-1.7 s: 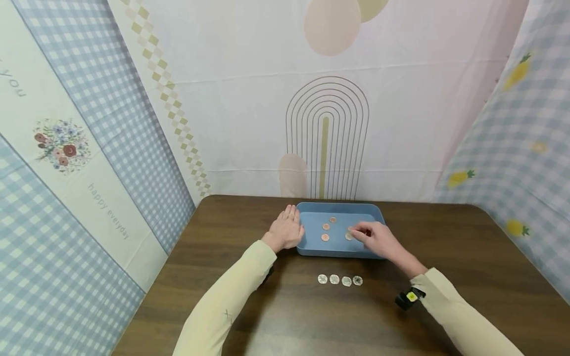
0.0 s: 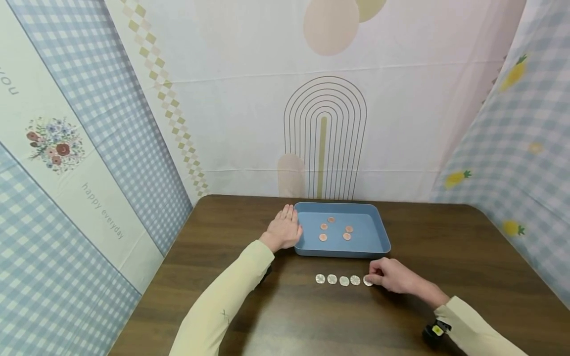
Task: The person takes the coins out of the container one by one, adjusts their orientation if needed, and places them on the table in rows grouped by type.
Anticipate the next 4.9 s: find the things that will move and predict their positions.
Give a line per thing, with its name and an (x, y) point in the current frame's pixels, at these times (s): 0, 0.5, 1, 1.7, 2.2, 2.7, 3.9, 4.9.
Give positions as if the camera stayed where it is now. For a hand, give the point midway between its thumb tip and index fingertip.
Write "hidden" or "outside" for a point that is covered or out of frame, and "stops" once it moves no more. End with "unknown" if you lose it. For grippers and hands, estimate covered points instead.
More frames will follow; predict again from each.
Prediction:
right hand: (372, 280) (372, 285) (371, 275) (359, 247) (354, 239) (348, 234) (350, 235) (339, 243)

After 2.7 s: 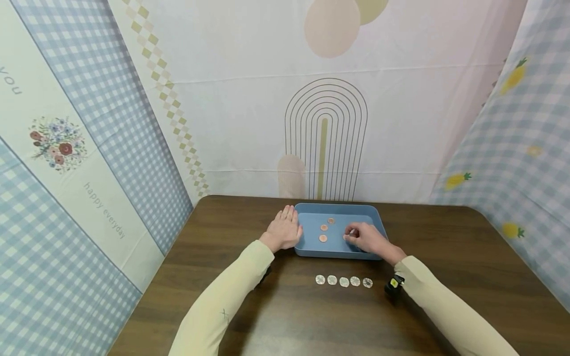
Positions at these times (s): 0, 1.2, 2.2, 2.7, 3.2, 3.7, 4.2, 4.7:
copper coin: (346, 237) (348, 238) (338, 246) (325, 266) (315, 288) (320, 293) (324, 289) (320, 296)
right hand: (347, 237) (350, 238) (338, 246) (324, 267) (316, 287) (321, 291) (326, 283) (332, 264)

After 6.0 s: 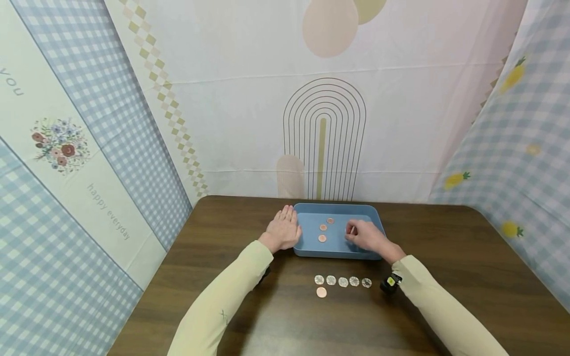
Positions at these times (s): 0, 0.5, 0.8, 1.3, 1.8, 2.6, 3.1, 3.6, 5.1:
copper coin: (349, 230) (350, 226) (349, 224) (350, 225) (351, 229) (346, 236) (339, 248) (330, 277) (330, 297)
right hand: (349, 236) (350, 226) (350, 225) (351, 225) (352, 229) (346, 235) (339, 248) (331, 277) (329, 284)

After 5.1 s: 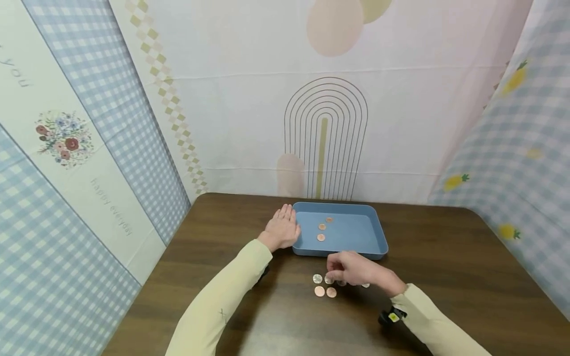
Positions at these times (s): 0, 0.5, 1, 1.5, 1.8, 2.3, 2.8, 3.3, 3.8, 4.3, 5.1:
copper coin: (321, 237) (321, 237) (321, 237) (321, 237) (321, 237) (322, 234) (322, 238) (322, 238) (331, 245) (334, 262) (342, 294)
right hand: (332, 276) (327, 247) (327, 234) (328, 231) (324, 232) (324, 233) (324, 238) (323, 239) (331, 247) (336, 263) (343, 291)

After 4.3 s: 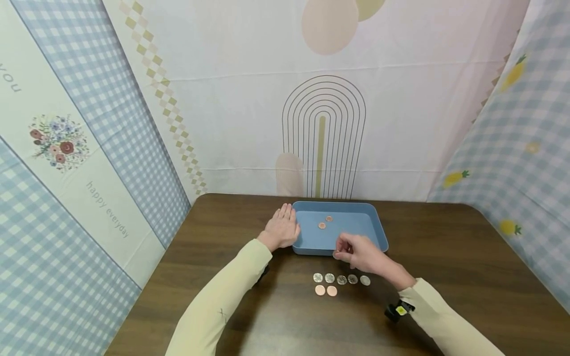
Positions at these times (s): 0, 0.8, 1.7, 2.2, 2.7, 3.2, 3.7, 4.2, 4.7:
copper coin: (337, 255) (346, 286) (345, 292) (347, 287) stops
right hand: (339, 255) (347, 282) (347, 288) (345, 277) (336, 256) (331, 239) (324, 226) (324, 220) (323, 220)

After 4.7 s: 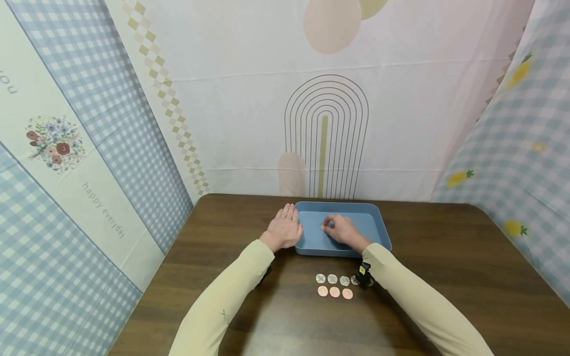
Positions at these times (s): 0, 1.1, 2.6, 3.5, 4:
copper coin: (325, 226) (325, 227) (343, 252) (356, 279) (359, 293)
right hand: (324, 226) (326, 228) (343, 253) (358, 278) (359, 290)

